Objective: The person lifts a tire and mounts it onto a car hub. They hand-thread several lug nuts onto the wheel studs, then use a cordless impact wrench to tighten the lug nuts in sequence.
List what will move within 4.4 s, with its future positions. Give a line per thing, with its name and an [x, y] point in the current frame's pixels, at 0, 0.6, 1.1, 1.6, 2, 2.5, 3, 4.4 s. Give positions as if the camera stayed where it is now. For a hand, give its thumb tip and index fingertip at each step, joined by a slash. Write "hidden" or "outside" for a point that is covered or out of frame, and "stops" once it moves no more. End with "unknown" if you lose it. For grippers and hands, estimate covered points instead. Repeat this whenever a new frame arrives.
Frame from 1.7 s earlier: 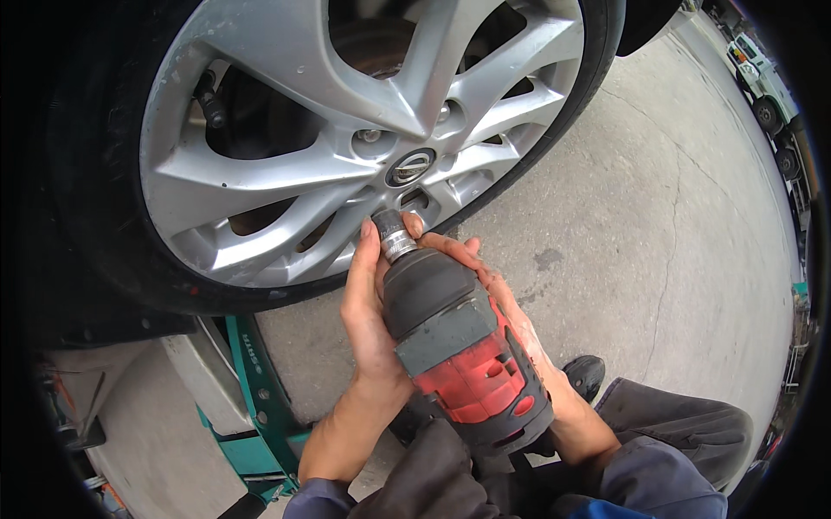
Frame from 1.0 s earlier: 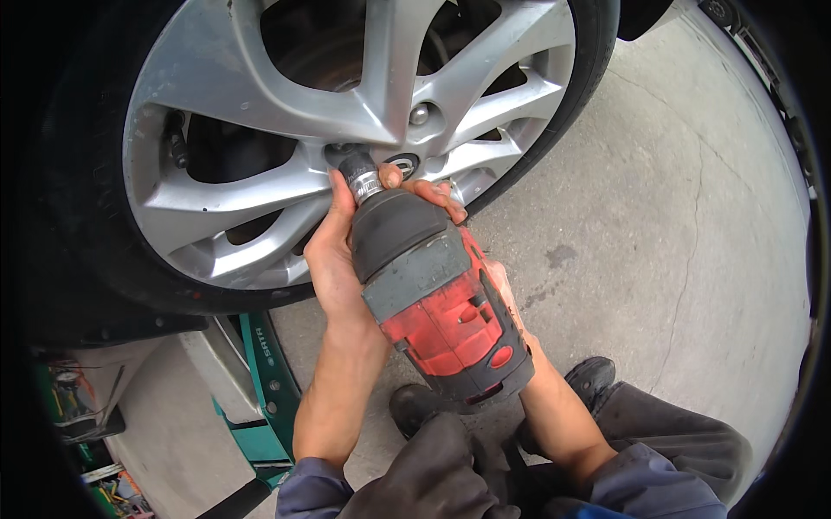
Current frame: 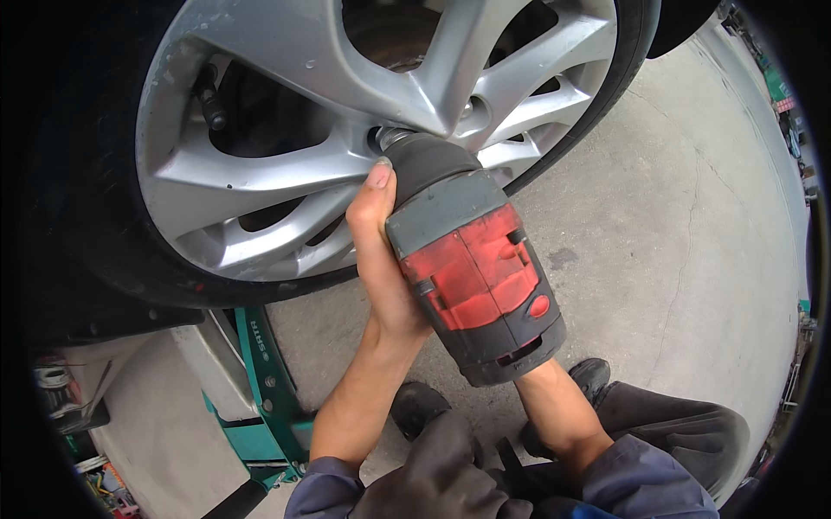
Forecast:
red and black cordless impact wrench: [465, 257] [467, 245] [421, 244] [464, 302] [438, 286] [448, 281] [434, 281] [511, 272]
left hand: [367, 183]/[438, 166] [365, 184]/[432, 155] [355, 143]/[432, 142] [441, 219]/[484, 227] [395, 204]/[442, 206] [409, 219]/[452, 217] [390, 214]/[405, 206] [503, 183]/[533, 203]
right hand: [433, 267]/[437, 228] [435, 261]/[443, 216] [418, 276]/[439, 220] [435, 301]/[435, 273] [437, 287]/[436, 253] [430, 283]/[434, 241] [425, 281]/[427, 245] [479, 272]/[489, 226]

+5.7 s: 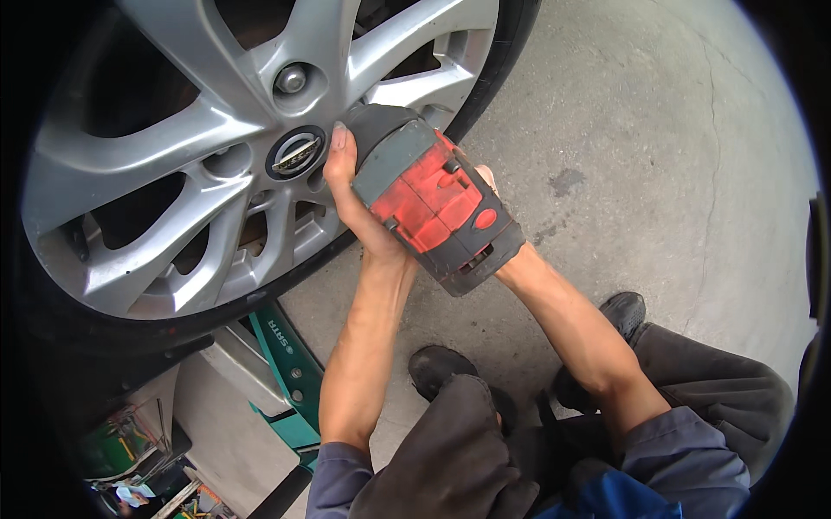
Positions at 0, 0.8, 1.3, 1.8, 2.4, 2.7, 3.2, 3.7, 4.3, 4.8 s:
red and black cordless impact wrench: [426, 197] [417, 192] [372, 302] [348, 281] [340, 280] [339, 271] [415, 264] [391, 202] [390, 199] [364, 190]
left hand: [326, 133]/[397, 122] [320, 146]/[424, 127] [268, 280]/[369, 241] [243, 255]/[341, 215] [234, 246]/[324, 207] [235, 240]/[324, 208] [308, 203]/[391, 188] [257, 129]/[386, 108] [251, 119]/[374, 102] [254, 120]/[368, 117]
right hand: [416, 211]/[426, 192] [429, 197]/[434, 170] [405, 266]/[392, 242] [389, 245]/[373, 219] [368, 253]/[362, 219] [383, 239]/[365, 200] [407, 244]/[410, 175] [398, 213]/[400, 136] [403, 206]/[402, 130] [406, 222]/[391, 127]

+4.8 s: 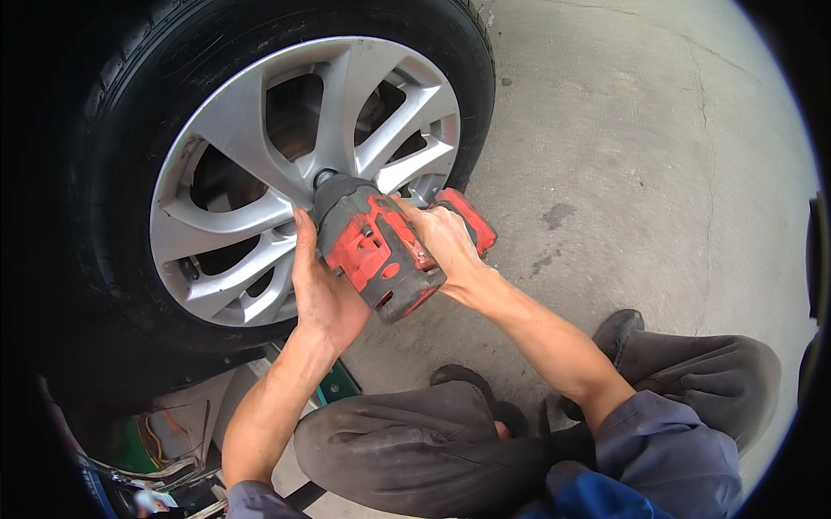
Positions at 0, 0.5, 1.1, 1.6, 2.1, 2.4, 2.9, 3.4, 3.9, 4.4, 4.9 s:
red and black cordless impact wrench: [374, 244] [371, 258] [379, 254] [383, 251] [375, 255] [366, 259] [397, 290] [396, 264] [386, 264] stops
left hand: [300, 208]/[370, 198] [314, 214]/[359, 209] [327, 205]/[359, 201] [326, 205]/[356, 200] [325, 203]/[358, 200] [308, 209]/[354, 198] [363, 246]/[396, 230] [365, 218]/[397, 215] [341, 215]/[383, 206] stops
right hand: [410, 263]/[393, 196] [384, 261]/[376, 216] [387, 257]/[378, 223] [386, 259]/[380, 218] [382, 260]/[379, 217] [381, 264]/[380, 216] [402, 280]/[394, 230] [405, 282]/[405, 221] [404, 265]/[402, 218] stops

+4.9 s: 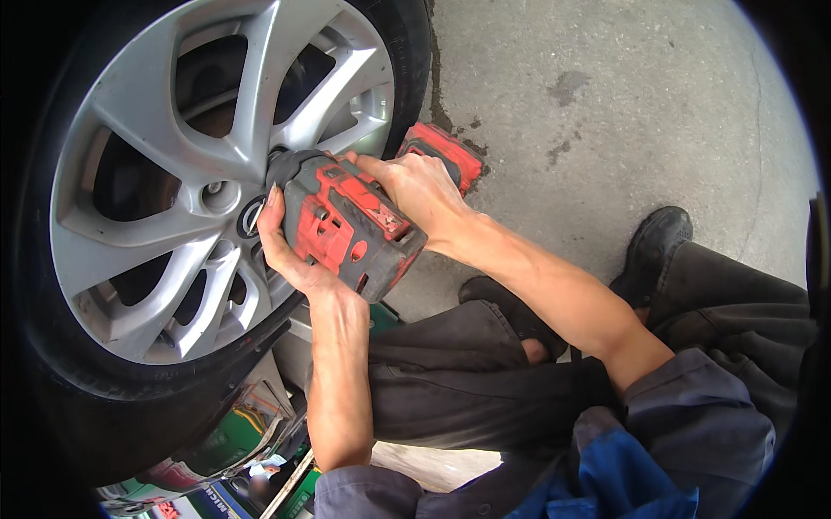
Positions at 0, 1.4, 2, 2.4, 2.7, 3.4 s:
red and black cordless impact wrench: [347, 221] [357, 211] [374, 199] [400, 247] [393, 248] [364, 233]
left hand: [261, 200]/[309, 160] [280, 182]/[308, 166] [305, 187]/[342, 167] [346, 239]/[372, 212] [335, 237]/[366, 209] [299, 221]/[334, 189]
right hand: [371, 215]/[351, 155] [364, 225]/[359, 174] [380, 205]/[368, 168] [407, 244]/[394, 204] [402, 248]/[385, 206] [383, 234]/[363, 183]

